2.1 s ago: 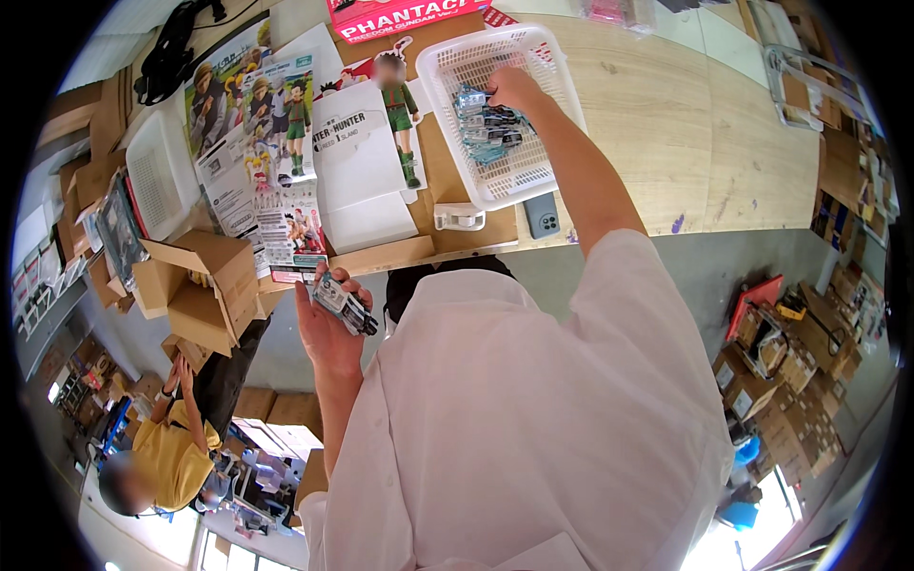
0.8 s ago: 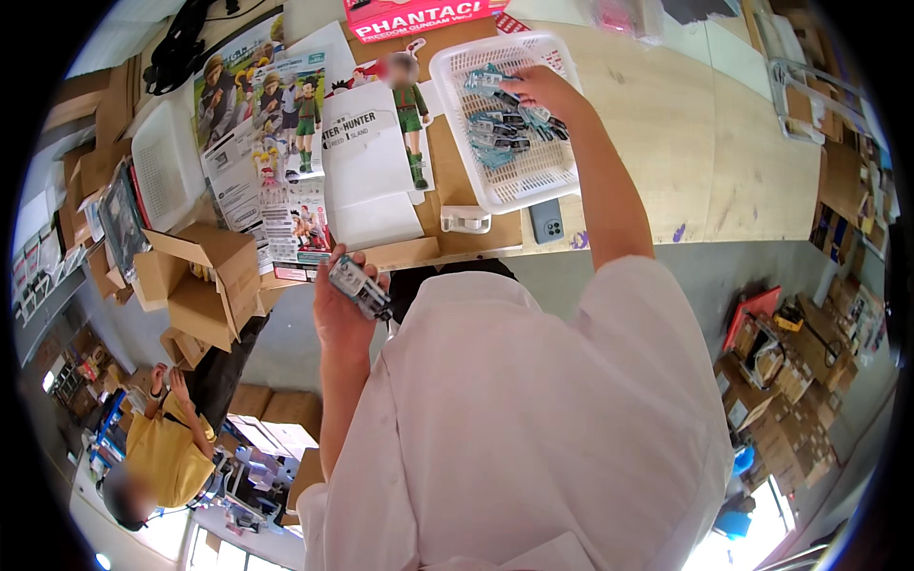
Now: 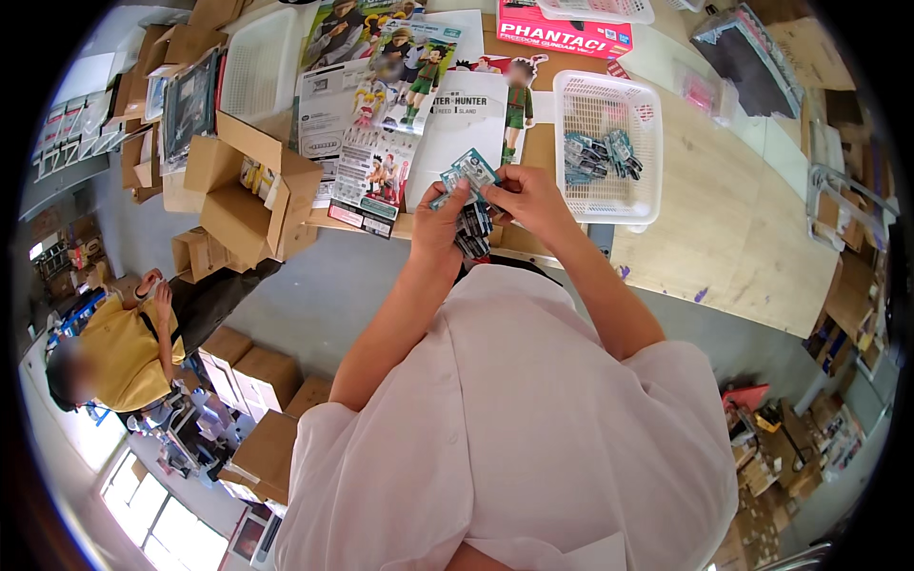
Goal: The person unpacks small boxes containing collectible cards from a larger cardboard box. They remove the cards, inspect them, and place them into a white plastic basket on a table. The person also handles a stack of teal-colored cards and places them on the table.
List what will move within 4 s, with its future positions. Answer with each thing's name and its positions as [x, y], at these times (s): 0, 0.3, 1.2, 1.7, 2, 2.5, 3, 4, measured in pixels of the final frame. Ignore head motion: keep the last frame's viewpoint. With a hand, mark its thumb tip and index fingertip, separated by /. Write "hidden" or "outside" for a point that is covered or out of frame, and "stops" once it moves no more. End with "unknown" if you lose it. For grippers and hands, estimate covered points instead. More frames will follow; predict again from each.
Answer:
bunch of small teal-and-black cards: [473, 233] [448, 242] [371, 244] [338, 243] [312, 238] [304, 246] [307, 243] [283, 239]
few small teal-and-black cards: [470, 177] [453, 186] [376, 219] hidden hidden hidden hidden hidden
left hand: [460, 179]/[461, 184] [418, 182]/[456, 180] [349, 214]/[370, 211] [325, 215]/[333, 203] [306, 213]/[313, 207] [276, 214]/[298, 214] [285, 211]/[299, 211] [270, 230]/[267, 216]
right hand: [484, 189]/[487, 193] [461, 193]/[465, 200] [370, 223]/[390, 224] [332, 232]/[344, 222] [307, 246]/[311, 221] [308, 270]/[310, 247] [312, 270]/[318, 254] [299, 221]/[304, 212]

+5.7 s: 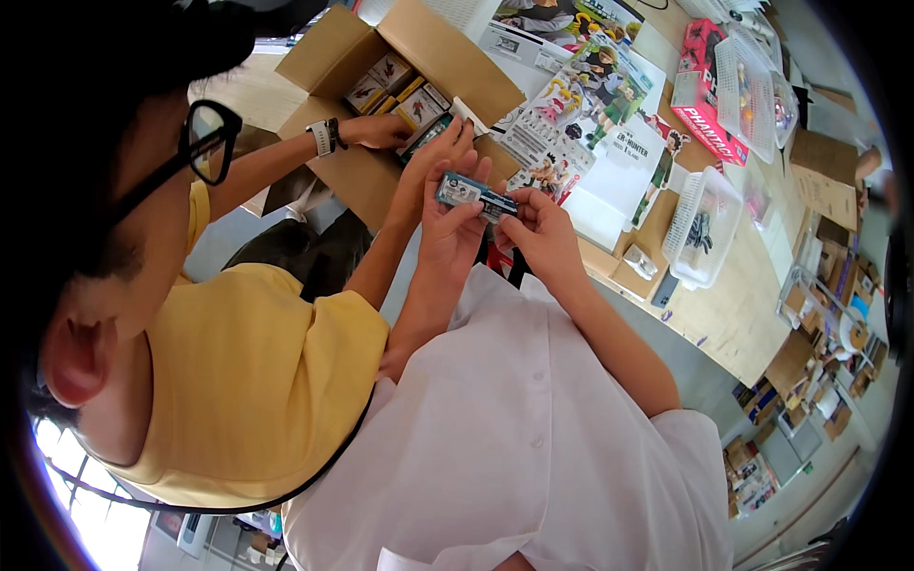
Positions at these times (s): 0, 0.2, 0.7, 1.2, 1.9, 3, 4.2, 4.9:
bunch of small teal-and-black cards: [477, 197] [473, 198] [467, 204] [473, 207] [514, 221] [585, 269] [669, 287] [612, 318]
single teal-and-black card: hidden hidden hidden hidden hidden [693, 228] [711, 241] [671, 265]
left hand: [481, 206]/[449, 160] [479, 206]/[445, 164] [475, 213]/[440, 174] [481, 217]/[452, 179] [510, 223]/[499, 190] [588, 261]/[575, 230] [681, 240]/[678, 234] [613, 241]/[627, 255]
right hand: [503, 217]/[501, 204] [504, 214]/[499, 201] [501, 218]/[498, 205] [503, 222]/[499, 209] [573, 249]/[569, 233] [691, 246]/[702, 239] [723, 264]/[736, 246] [686, 298]/[714, 274]

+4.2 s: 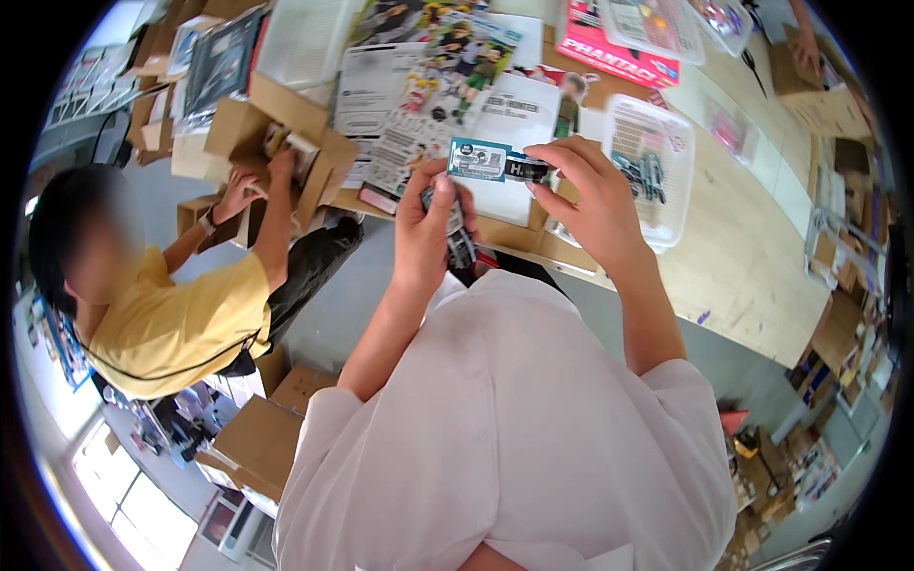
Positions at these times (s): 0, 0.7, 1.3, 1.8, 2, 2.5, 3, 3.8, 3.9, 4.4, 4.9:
bunch of small teal-and-black cards: [456, 236] [278, 269] [277, 256] [296, 253] [293, 254] [287, 250] [302, 237] [457, 227] [491, 223] [578, 220] [630, 149]
single teal-and-black card: [497, 163] [279, 212] [280, 208] [300, 209] [294, 208] [287, 203] [469, 219] [660, 187] [657, 184] hidden hidden
left hand: [439, 178]/[456, 173] [244, 213]/[265, 217] [257, 205]/[270, 210] [283, 206]/[294, 211] [278, 205]/[289, 212] [266, 204]/[277, 199] [284, 203]/[294, 203] [445, 175]/[458, 180] [474, 173]/[487, 175] [569, 185]/[577, 178] [540, 358]/[572, 336]
right hand: [538, 186]/[536, 154] [319, 235]/[290, 202] [304, 231]/[287, 205] [313, 233]/[308, 203] [305, 229]/[299, 201] [301, 222]/[297, 195] [476, 234]/[486, 216] [657, 205]/[669, 203] [650, 203]/[657, 199] [584, 222]/[578, 209] [634, 148]/[635, 141]

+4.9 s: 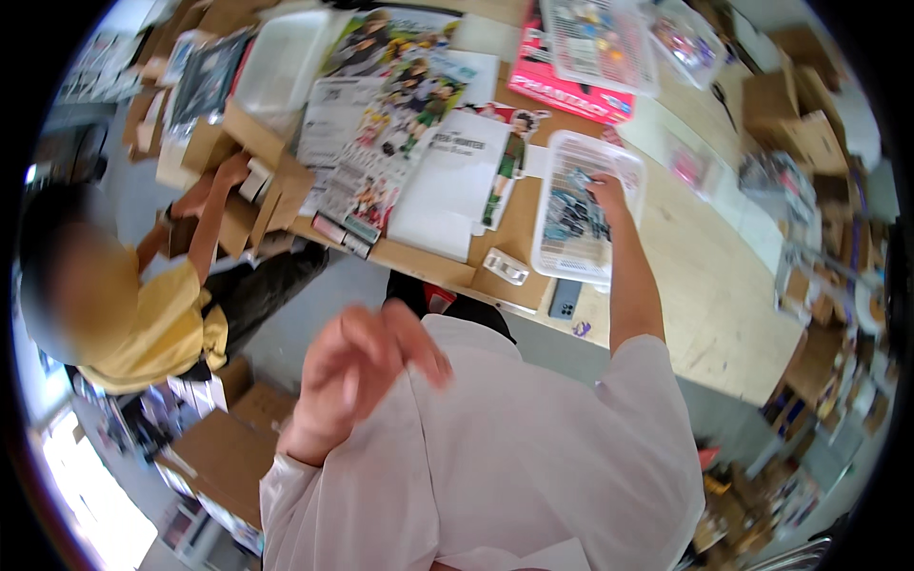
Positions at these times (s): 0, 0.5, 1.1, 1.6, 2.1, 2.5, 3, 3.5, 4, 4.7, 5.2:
small white card box: [270, 194] [270, 194] [270, 194] [270, 194] [270, 194] [270, 194] [270, 194] [270, 194] [268, 181] [267, 165] [264, 163]
red plastic stool: [438, 297] [438, 297] [438, 297] [438, 334] [426, 376] [419, 320] [426, 250] hidden hidden hidden hidden
left hand: [351, 380]/[391, 365] [200, 553]/[269, 547] [152, 346]/[173, 342] [408, 323]/[415, 311] [441, 297]/[448, 279] [427, 273]/[434, 254] [434, 258]/[439, 237] [244, 291]/[252, 283] [284, 175]/[287, 168] [272, 174]/[272, 170] [291, 176]/[294, 165]
right hand: [586, 184]/[589, 178] [587, 169]/[593, 158] [506, 291]/[508, 280] [410, 302]/[403, 298] [447, 296]/[443, 287] [433, 257]/[434, 246] [447, 252]/[447, 241] stops

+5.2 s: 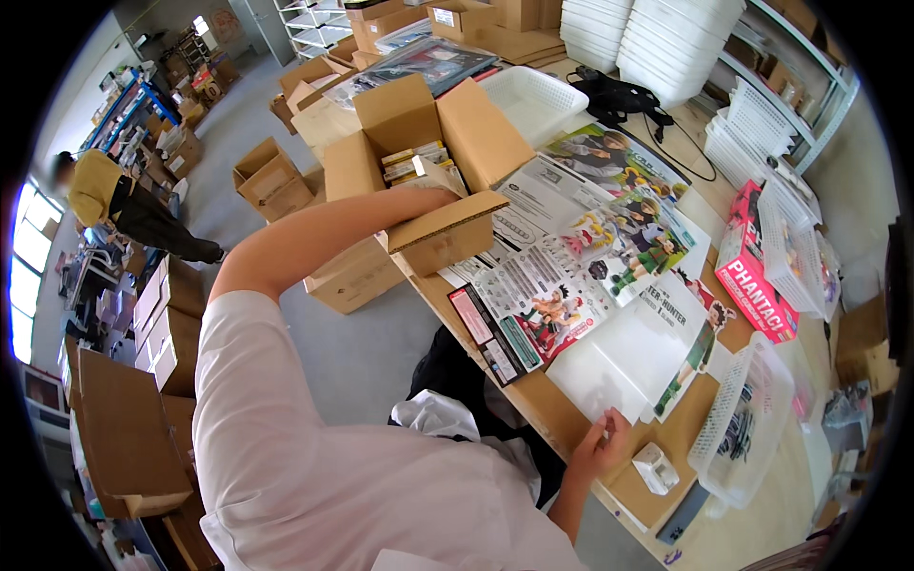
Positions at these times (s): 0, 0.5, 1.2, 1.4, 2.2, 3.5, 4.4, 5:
small white card box: [440, 181] [415, 143] [368, 276] [386, 293] [373, 328] [420, 319] [423, 331] [517, 379]
stack of teal foil card packs: hidden hidden hidden hidden [390, 345] [296, 275] [285, 281] [372, 342]
left hand: [453, 223]/[459, 217] [436, 178]/[429, 135] [430, 326]/[424, 248] [403, 307]/[418, 265] [380, 349]/[404, 298] [220, 288]/[271, 253] [214, 282]/[261, 249] [323, 320]/[392, 302]
right hand: [605, 420]/[612, 411] [603, 418]/[607, 408] [463, 363]/[500, 299] [442, 335]/[471, 284] [406, 359]/[432, 315] [481, 341]/[475, 307] [480, 346]/[455, 320] [557, 390]/[521, 368]

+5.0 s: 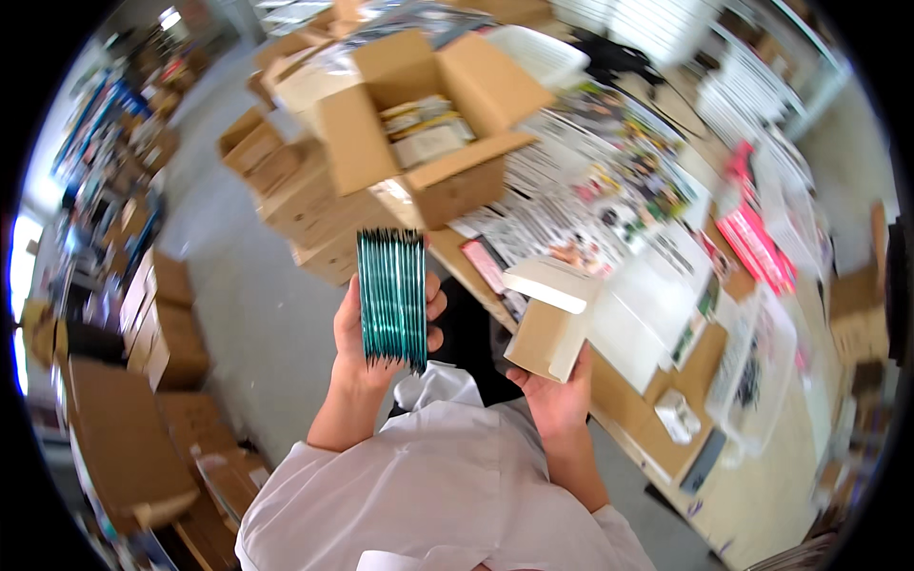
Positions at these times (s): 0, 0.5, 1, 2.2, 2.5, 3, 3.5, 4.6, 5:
small white card box: [550, 328] [607, 327] [516, 110] hidden hidden hidden hidden hidden hidden
stack of teal foil card packs: [391, 298] [461, 329] [452, 291] [588, 344] [600, 337] [629, 322] stops
left hand: [344, 271]/[421, 247] [439, 306]/[470, 301] [452, 279]/[460, 264] [571, 298]/[592, 316] [608, 332]/[610, 313] [624, 319]/[626, 302] [606, 320]/[605, 281] [535, 327]/[547, 296] [466, 324]/[467, 304]
right hand: [588, 339]/[551, 318] [630, 342]/[599, 314] [573, 118]/[528, 125] [598, 357]/[610, 343] [609, 351]/[622, 338] [633, 335]/[641, 334] [638, 343]/[651, 338] [761, 352]/[770, 335] [734, 347]/[749, 328]

